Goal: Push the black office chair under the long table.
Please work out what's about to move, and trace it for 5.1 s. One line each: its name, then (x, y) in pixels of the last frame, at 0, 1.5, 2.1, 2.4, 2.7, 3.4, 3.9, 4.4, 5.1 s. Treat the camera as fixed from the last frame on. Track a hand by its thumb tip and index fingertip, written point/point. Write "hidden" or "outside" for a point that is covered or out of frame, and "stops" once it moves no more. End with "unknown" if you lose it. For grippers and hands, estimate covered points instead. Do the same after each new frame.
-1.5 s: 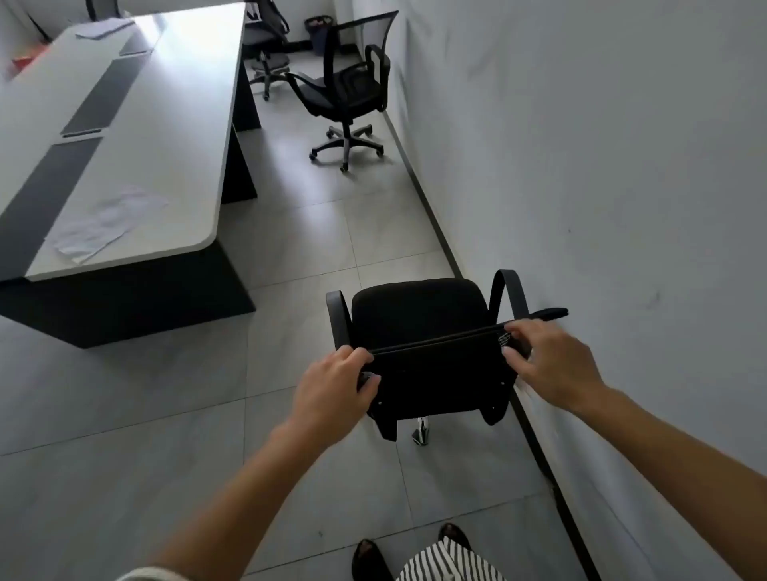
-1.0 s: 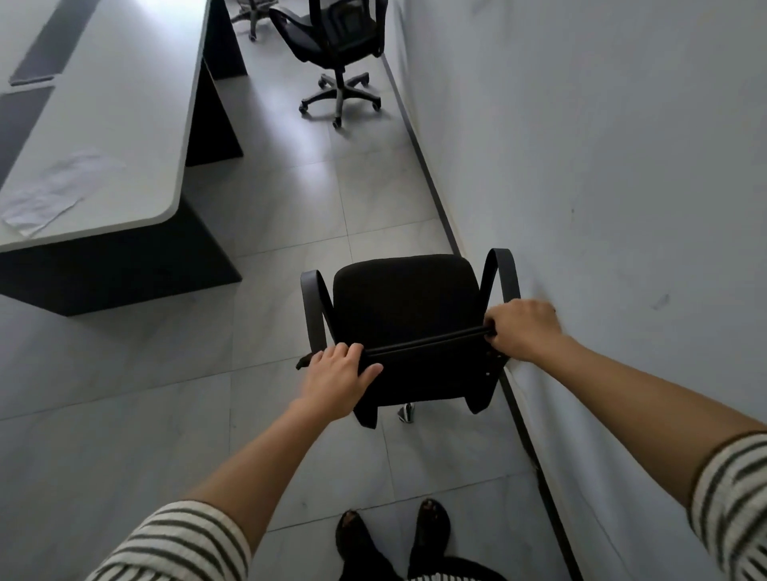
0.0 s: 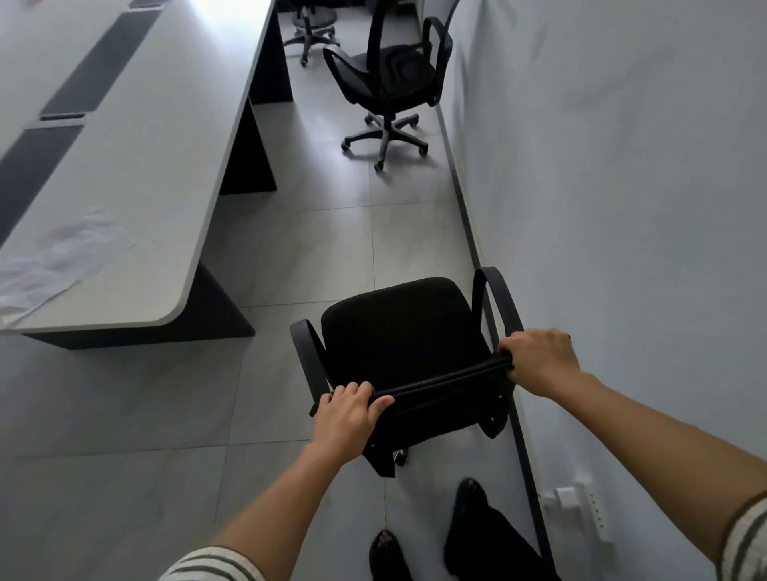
black office chair: (407, 365) (325, 240) (295, 216) (291, 200) (293, 195) (271, 128) stops
left hand: (389, 396)/(371, 403) (281, 163)/(272, 186) (252, 131)/(244, 154) (245, 134)/(236, 156) (247, 132)/(239, 150) (316, 68)/(318, 69) (362, 31)/(367, 33) outside outside/(385, 8)
right hand: (503, 355)/(499, 352) (346, 132)/(346, 136) (302, 92)/(301, 98) (294, 89)/(295, 98) (301, 89)/(299, 97) (387, 74)/(384, 72) (447, 49)/(445, 50) outside outside

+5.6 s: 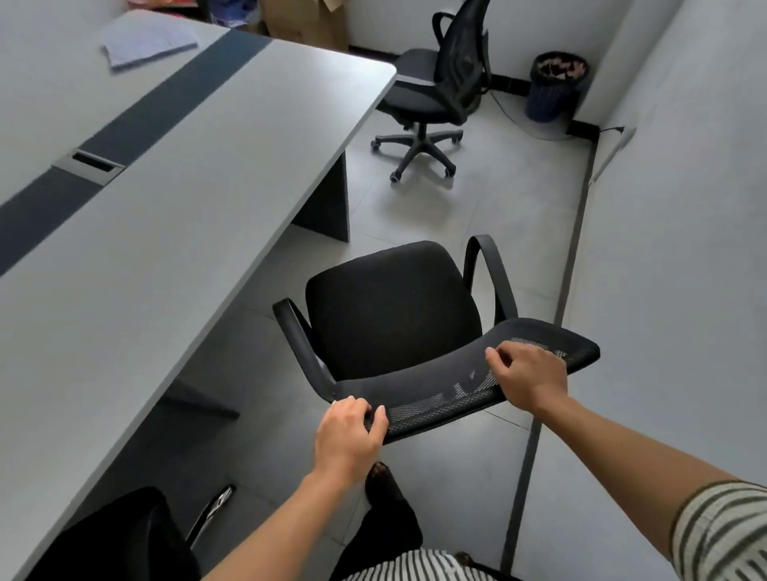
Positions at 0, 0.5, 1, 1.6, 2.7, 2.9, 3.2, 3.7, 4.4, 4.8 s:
black office chair: (413, 341) (368, 308) (338, 277) (337, 278) (384, 132) stops
left hand: (380, 407)/(369, 427) (331, 330)/(327, 350) (300, 273)/(300, 295) (267, 265)/(269, 286) (495, 109)/(496, 113) (508, 74)/(507, 80) (552, 3)/(553, 7) outside outside outside
right hand: (489, 348)/(498, 370) (452, 264)/(459, 274) (395, 206)/(402, 221) (362, 195)/(372, 207) (608, 141)/(602, 143) (616, 105)/(610, 105) (650, 43)/(643, 42) outside outside outside

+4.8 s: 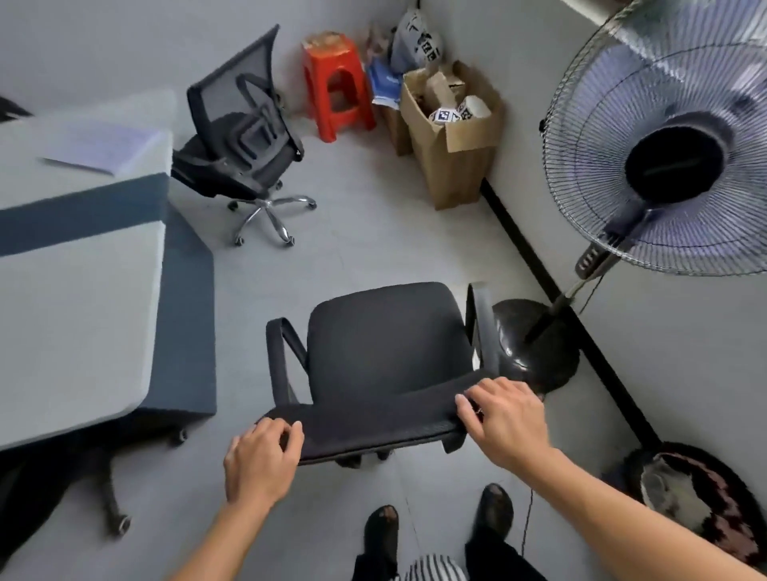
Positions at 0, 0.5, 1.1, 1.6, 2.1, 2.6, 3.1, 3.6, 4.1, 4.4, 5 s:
black office chair: (386, 377) (378, 341) (321, 300) (268, 273) (246, 269) (252, 262) (232, 287) stops
black office chair: (240, 144) (240, 144) (240, 144) (240, 144) (240, 144) (240, 144) (240, 144) (240, 144) (245, 141) (250, 140) (231, 123)
left hand: (295, 425)/(290, 445) (348, 381)/(346, 404) (291, 293)/(295, 313) (205, 247)/(215, 270) (179, 239)/(188, 258) (191, 228)/(198, 234) (306, 74)/(311, 76) (271, 62)/(276, 61) (204, 64)/(211, 80) (218, 56)/(225, 69) (210, 29)/(218, 42)
right hand: (459, 397)/(470, 411) (457, 284)/(469, 292) (370, 195)/(383, 209) (287, 171)/(300, 184) (254, 155)/(271, 172) (273, 146)/(273, 149) (399, 82)/(395, 86) (358, 52)/(355, 55) (261, 22)/(260, 25) (263, 30)/(271, 38) (232, 6)/(242, 16)

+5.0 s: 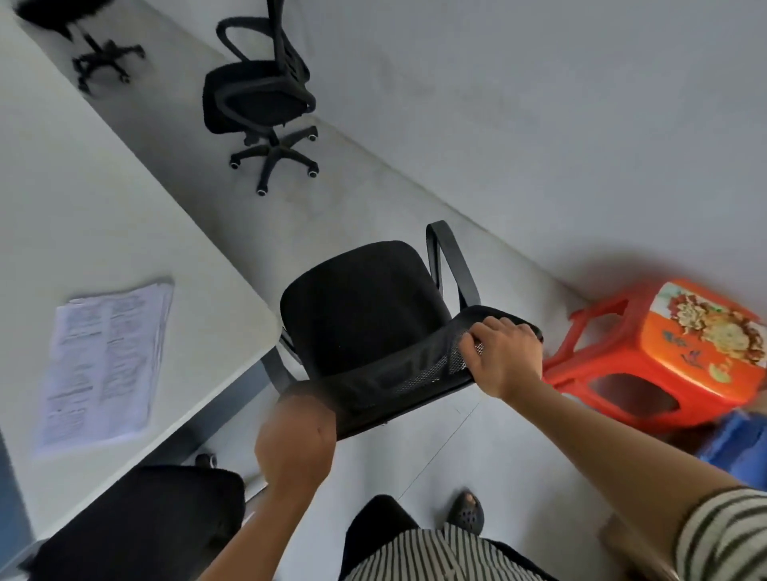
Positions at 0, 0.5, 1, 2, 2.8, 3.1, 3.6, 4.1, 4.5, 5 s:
black office chair: (378, 341) (379, 275) (374, 244) (311, 208) (234, 213) (215, 219) (218, 213) (188, 230) stops
left hand: (319, 406)/(320, 423) (339, 285)/(342, 303) (372, 219)/(377, 238) (331, 135)/(341, 149) (229, 107)/(242, 116) (189, 116)/(203, 125) (178, 116)/(190, 125) (188, 63)/(194, 57) outside outside
right hand: (468, 334)/(478, 351) (458, 218)/(470, 235) (446, 145)/(454, 159) (340, 67)/(354, 75) (216, 57)/(233, 63) (187, 67)/(204, 73) (170, 65)/(183, 70) (249, 29)/(248, 30) outside outside

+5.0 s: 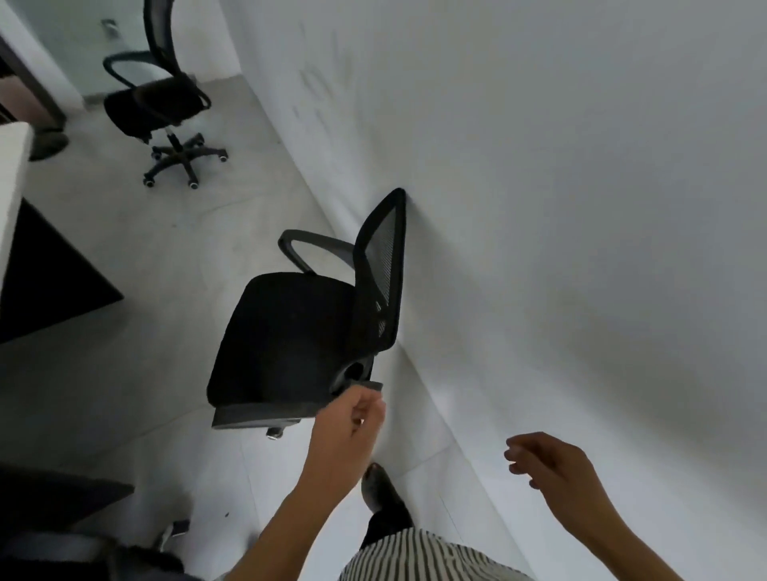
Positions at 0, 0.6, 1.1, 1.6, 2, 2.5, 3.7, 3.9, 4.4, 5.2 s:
black office chair: (318, 335) (319, 337) (304, 352) (250, 344) (194, 338) (132, 343) (119, 345) stops
left hand: (381, 402)/(386, 404) (385, 330)/(371, 310) (319, 341)/(301, 348) (223, 316)/(223, 342) (128, 304)/(136, 330) (18, 309)/(38, 332) (17, 217)/(23, 214) (54, 173)/(56, 168) (94, 103)/(96, 97) (103, 19)/(106, 17)
right hand: (513, 455)/(505, 454) (423, 288)/(420, 286) (354, 268)/(360, 275) (279, 254)/(289, 260) (187, 238)/(207, 239) (99, 234)/(125, 238) (137, 162)/(132, 165) (170, 132)/(164, 133) (192, 77)/(187, 78) (189, 22)/(185, 21)

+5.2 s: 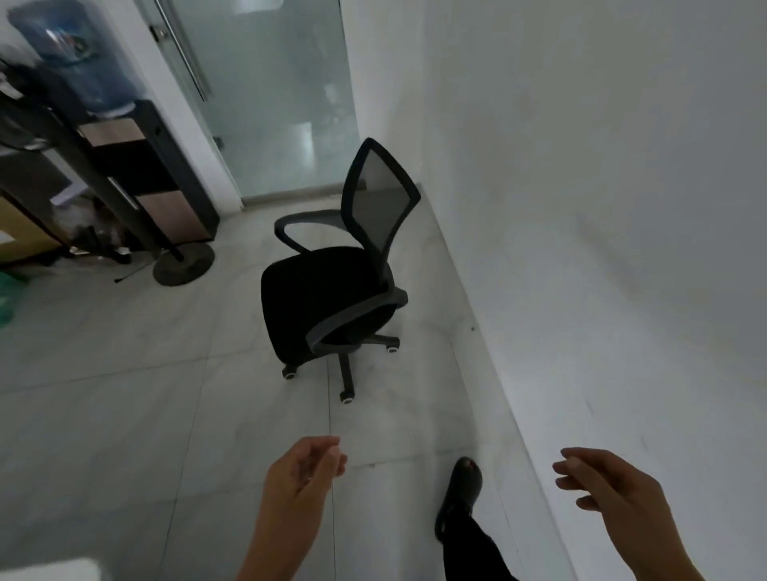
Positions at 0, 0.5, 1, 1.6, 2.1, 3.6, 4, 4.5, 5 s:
black office chair: (338, 287) (338, 287) (342, 282) (336, 306) (323, 318) (188, 352) (132, 410) (65, 490) (39, 531)
left hand: (334, 453)/(343, 448) (357, 255)/(363, 251) (404, 171)/(397, 176) (408, 193)/(385, 185) (363, 207)/(346, 226) (161, 224)/(166, 236) (83, 265)/(96, 274) outside/(10, 354) outside
right hand: (572, 465)/(561, 461) (484, 217)/(477, 215) (470, 166)/(465, 165) (394, 141)/(392, 140) (351, 181)/(357, 187) (139, 203)/(148, 213) (50, 248)/(62, 257) outside outside

